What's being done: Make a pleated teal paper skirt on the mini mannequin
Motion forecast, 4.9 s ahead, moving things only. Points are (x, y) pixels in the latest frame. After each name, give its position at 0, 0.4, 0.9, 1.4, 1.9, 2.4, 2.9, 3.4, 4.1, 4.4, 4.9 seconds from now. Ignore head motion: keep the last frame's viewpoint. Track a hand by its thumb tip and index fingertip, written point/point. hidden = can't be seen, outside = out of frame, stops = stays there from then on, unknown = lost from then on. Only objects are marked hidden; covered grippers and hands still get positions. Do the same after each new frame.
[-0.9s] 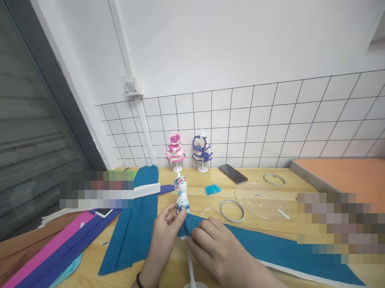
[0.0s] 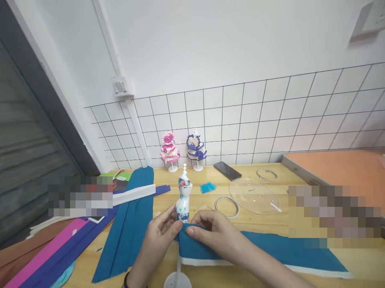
right hand: (187, 229)/(192, 235) (190, 226)/(192, 231) (192, 226)/(190, 233) (195, 228)/(195, 231) (194, 232)/(191, 238) (191, 228)/(191, 233) (191, 226)/(193, 233) (192, 225)/(194, 233) (191, 245)/(180, 236) (190, 245)/(189, 251) (190, 242)/(185, 239)

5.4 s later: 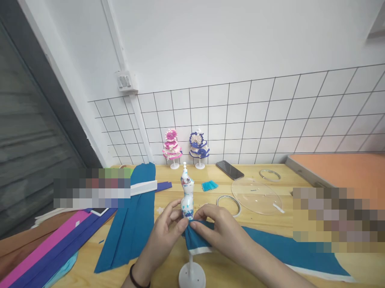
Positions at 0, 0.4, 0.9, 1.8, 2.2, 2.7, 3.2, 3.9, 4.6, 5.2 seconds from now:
mini mannequin with floral torso on white stand: (188, 208) (187, 209) (187, 210) (187, 211) (188, 213) (188, 214) (188, 214) (189, 211) (187, 212) (195, 226)
teal paper strip with white edge: (266, 243) (266, 244) (272, 242) (271, 242) (271, 242) (267, 243) (267, 243) (265, 243) (271, 242) (249, 259)
left hand: (187, 218)/(186, 201) (190, 221)/(186, 202) (189, 224)/(186, 203) (188, 226)/(188, 205) (189, 228)/(188, 204) (189, 230)/(189, 204) (190, 231)/(191, 205) (188, 223)/(191, 202) (189, 223)/(189, 203) (194, 237)/(194, 209)
right hand: (194, 223)/(195, 227) (195, 224)/(195, 228) (199, 228)/(196, 234) (199, 229)/(199, 235) (200, 232)/(197, 239) (194, 231)/(192, 235) (194, 228)/(195, 235) (194, 223)/(195, 227) (197, 226)/(195, 228) (198, 213)/(193, 211)

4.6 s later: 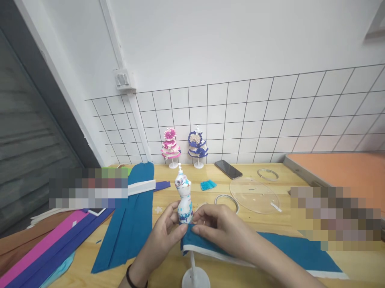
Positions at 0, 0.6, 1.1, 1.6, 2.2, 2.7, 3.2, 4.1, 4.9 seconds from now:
mini mannequin with floral torso on white stand: (185, 212) (193, 225) (194, 224) (200, 211) (203, 197) (201, 199) (200, 200) (188, 195) (196, 196)
teal paper strip with white edge: (268, 242) (247, 258) (243, 260) (237, 248) (238, 242) (236, 243) (235, 242) (260, 239) (258, 240)
left hand: (187, 223)/(187, 203) (191, 236)/(192, 208) (171, 220)/(189, 197) (179, 217)/(190, 202) (196, 216)/(176, 198) (189, 209)/(190, 219) (191, 210)/(199, 214) (190, 213)/(188, 207) (194, 218)/(196, 203)
right hand: (195, 226)/(193, 227) (195, 212)/(191, 211) (197, 211)/(191, 210) (203, 199)/(200, 196) (209, 186)/(208, 183) (206, 189)/(205, 187) (206, 190)/(204, 186) (194, 211)/(198, 215) (196, 206)/(199, 216)

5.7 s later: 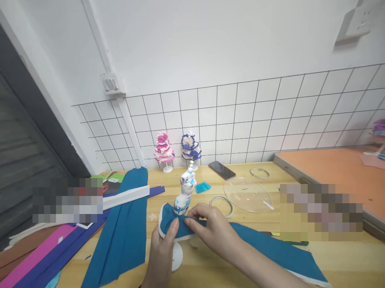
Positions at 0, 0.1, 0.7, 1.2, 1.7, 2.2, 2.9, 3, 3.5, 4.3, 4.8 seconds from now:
teal paper strip with white edge: (248, 237) (247, 237) (247, 238) (247, 234) (247, 236) (249, 239) (252, 248) (253, 247) (256, 249) (211, 252) (210, 255)
left hand: (179, 221)/(177, 214) (179, 223)/(176, 215) (178, 221)/(176, 209) (181, 220)/(180, 211) (185, 220)/(181, 209) (180, 214)/(178, 210) (178, 216)/(180, 221) (178, 216)/(181, 218) (178, 218)/(182, 219) (186, 217)/(185, 214) (183, 216)/(182, 219)
right hand: (187, 220)/(187, 225) (188, 219)/(186, 224) (189, 223)/(180, 226) (188, 217)/(185, 220) (188, 218)/(187, 221) (188, 220)/(186, 221) (186, 222)/(183, 225) (186, 221)/(184, 223) (187, 217)/(187, 222) (186, 214)/(183, 223) (185, 221)/(188, 217)

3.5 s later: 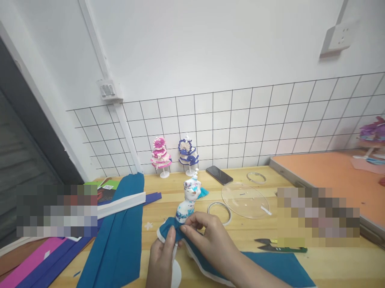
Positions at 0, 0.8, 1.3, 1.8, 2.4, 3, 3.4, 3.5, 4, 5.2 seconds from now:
mini mannequin with floral torso on white stand: (185, 212) (184, 212) (180, 211) (178, 210) (181, 211) (181, 212) (180, 214) (179, 214) (179, 214) (176, 213)
teal paper strip with white edge: (255, 259) (209, 264) (208, 267) (200, 257) (195, 246) (192, 245) (191, 247) (191, 251) (192, 255) (194, 256)
left hand: (175, 227)/(179, 228) (183, 226)/(182, 222) (180, 225)/(179, 228) (178, 224)/(177, 222) (180, 225)/(178, 239) (182, 227)/(179, 237) (179, 226)/(176, 243) (178, 226)/(175, 245) (178, 225)/(177, 239) (176, 224)/(176, 239)
right hand: (184, 226)/(184, 232) (183, 223)/(181, 233) (182, 230)/(185, 226) (184, 230)/(175, 232) (185, 224)/(180, 226) (185, 224)/(182, 228) (184, 227)/(181, 231) (184, 228)/(180, 233) (182, 231)/(180, 234) (183, 228)/(183, 235)

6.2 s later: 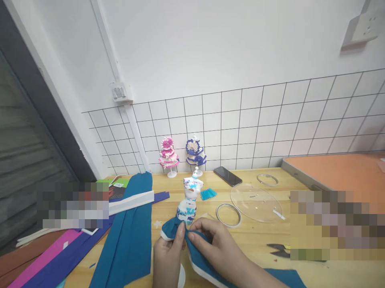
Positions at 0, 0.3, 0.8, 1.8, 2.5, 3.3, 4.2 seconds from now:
teal paper strip with white edge: (205, 263) (202, 256) (198, 243) (198, 241) (194, 236) (186, 234) (188, 232)
left hand: (186, 224)/(186, 238) (188, 224)/(188, 230) (189, 224)/(189, 230) (189, 226)/(188, 243) (186, 223)/(184, 230) (187, 223)/(185, 223) (183, 221)/(182, 226)
right hand: (190, 233)/(187, 238) (191, 231)/(187, 236) (192, 229)/(188, 232) (193, 227)/(195, 231) (196, 230)/(194, 221) (192, 249)/(189, 255) (187, 255)/(181, 253)

